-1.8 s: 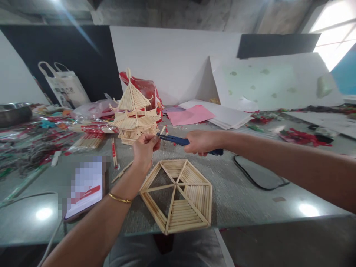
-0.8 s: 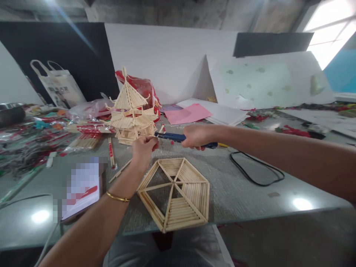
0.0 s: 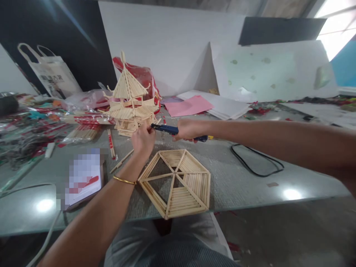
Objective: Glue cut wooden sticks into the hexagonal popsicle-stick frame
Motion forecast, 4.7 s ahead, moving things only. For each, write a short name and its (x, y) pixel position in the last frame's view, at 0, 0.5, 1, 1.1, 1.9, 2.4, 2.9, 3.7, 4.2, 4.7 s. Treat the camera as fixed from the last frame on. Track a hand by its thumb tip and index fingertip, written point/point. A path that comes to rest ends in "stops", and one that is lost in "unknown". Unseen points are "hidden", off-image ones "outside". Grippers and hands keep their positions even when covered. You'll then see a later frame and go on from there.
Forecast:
left hand: (152, 130)/(152, 132) (150, 132)/(150, 135) (154, 128)/(153, 129) (156, 128)/(157, 129) (180, 169)/(179, 167) (181, 185)/(184, 187) (179, 184)/(183, 189) stops
right hand: (174, 142)/(180, 141) (170, 141)/(180, 139) (166, 140)/(177, 136) (165, 139)/(176, 134) (182, 149)/(178, 149) (183, 156)/(180, 156) (183, 157)/(180, 158) (182, 158)/(179, 159) stops

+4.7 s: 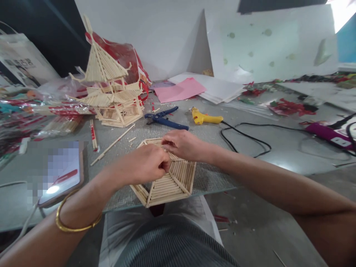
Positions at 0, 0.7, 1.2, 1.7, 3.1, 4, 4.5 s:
yellow hot glue gun: (202, 118) (202, 118) (202, 118) (201, 117) (192, 133) (192, 133) (193, 130)
short cut wooden stick: hidden hidden hidden (177, 132) (162, 121) (162, 122) (158, 118)
left hand: (159, 170)/(165, 177) (161, 169)/(165, 177) (160, 170)/(167, 172) (177, 135)/(178, 135) (163, 123)/(159, 123) (163, 124)/(160, 123) (161, 121)/(157, 119)
right hand: (165, 145)/(164, 148) (164, 146)/(163, 149) (163, 149)/(162, 152) (213, 120)/(209, 117) (192, 134)/(197, 135) (192, 135)/(199, 136) (193, 133)/(197, 134)

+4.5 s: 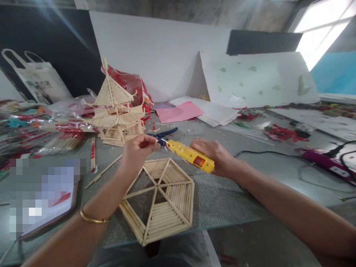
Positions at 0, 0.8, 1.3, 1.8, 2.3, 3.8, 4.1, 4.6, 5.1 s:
yellow hot glue gun: (190, 155) (186, 163) (185, 164) (185, 164) (184, 164) (204, 137) (204, 137) (203, 137) (208, 139)
left hand: (160, 146)/(156, 143) (152, 138)/(150, 141) (154, 139)/(153, 144) (154, 138)/(153, 143) (154, 139)/(152, 144) (164, 201)/(161, 202) (163, 201)/(161, 202) (162, 201)/(160, 204) (161, 198)/(157, 203)
right hand: (190, 159)/(195, 160) (188, 159)/(188, 161) (187, 162)/(187, 162) (186, 162)/(189, 164) (186, 162)/(189, 163) (208, 143)/(207, 141) (208, 143)/(207, 141) (210, 143)/(209, 140) (181, 207)/(175, 192)

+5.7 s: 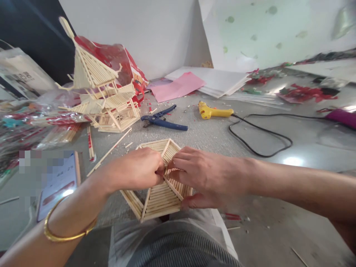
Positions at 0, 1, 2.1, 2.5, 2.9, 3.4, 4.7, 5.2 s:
hexagonal wooden stick frame: (160, 179) (160, 178) (160, 179) (161, 177) (157, 177) (156, 176) (156, 175) (154, 174)
left hand: (159, 180)/(152, 186) (155, 178)/(153, 187) (154, 177)/(156, 182) (155, 174)/(157, 178) (145, 182)/(158, 185) (146, 187)/(155, 193) (171, 215)/(160, 180) (169, 214)/(158, 182)
right hand: (182, 208)/(177, 184) (181, 207)/(172, 184) (180, 207)/(168, 184) (181, 207)/(171, 183) (184, 218)/(172, 185) (182, 216)/(170, 186) (183, 215)/(173, 185) (184, 211)/(191, 201)

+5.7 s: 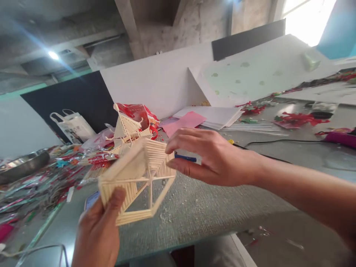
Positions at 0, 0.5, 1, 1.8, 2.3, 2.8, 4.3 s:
hexagonal wooden stick frame: (140, 180) (154, 189) (165, 195) (165, 196) (164, 198) (152, 183) (175, 214)
right hand: (172, 169)/(169, 164) (171, 163)/(170, 155) (174, 171)/(172, 170) (175, 173)/(173, 171) (174, 174)/(170, 172) (177, 166)/(172, 162) (178, 217)/(181, 219)

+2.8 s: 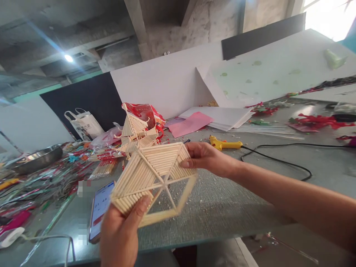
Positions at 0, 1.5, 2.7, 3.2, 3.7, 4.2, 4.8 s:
hexagonal wooden stick frame: (156, 182) (174, 211) (175, 212) (174, 211) (181, 201) (178, 204) (178, 204)
left hand: (147, 197)/(138, 182) (171, 239)/(172, 213) (182, 246)/(174, 216) (185, 249)/(175, 215) (207, 253)/(183, 207) (132, 169)/(126, 161) (154, 176)/(152, 178)
right hand: (182, 166)/(176, 162) (181, 218)/(184, 220) (181, 214)/(184, 216) (180, 214)/(183, 217) (183, 174)/(181, 180) (192, 168)/(188, 170) (190, 145)/(190, 148)

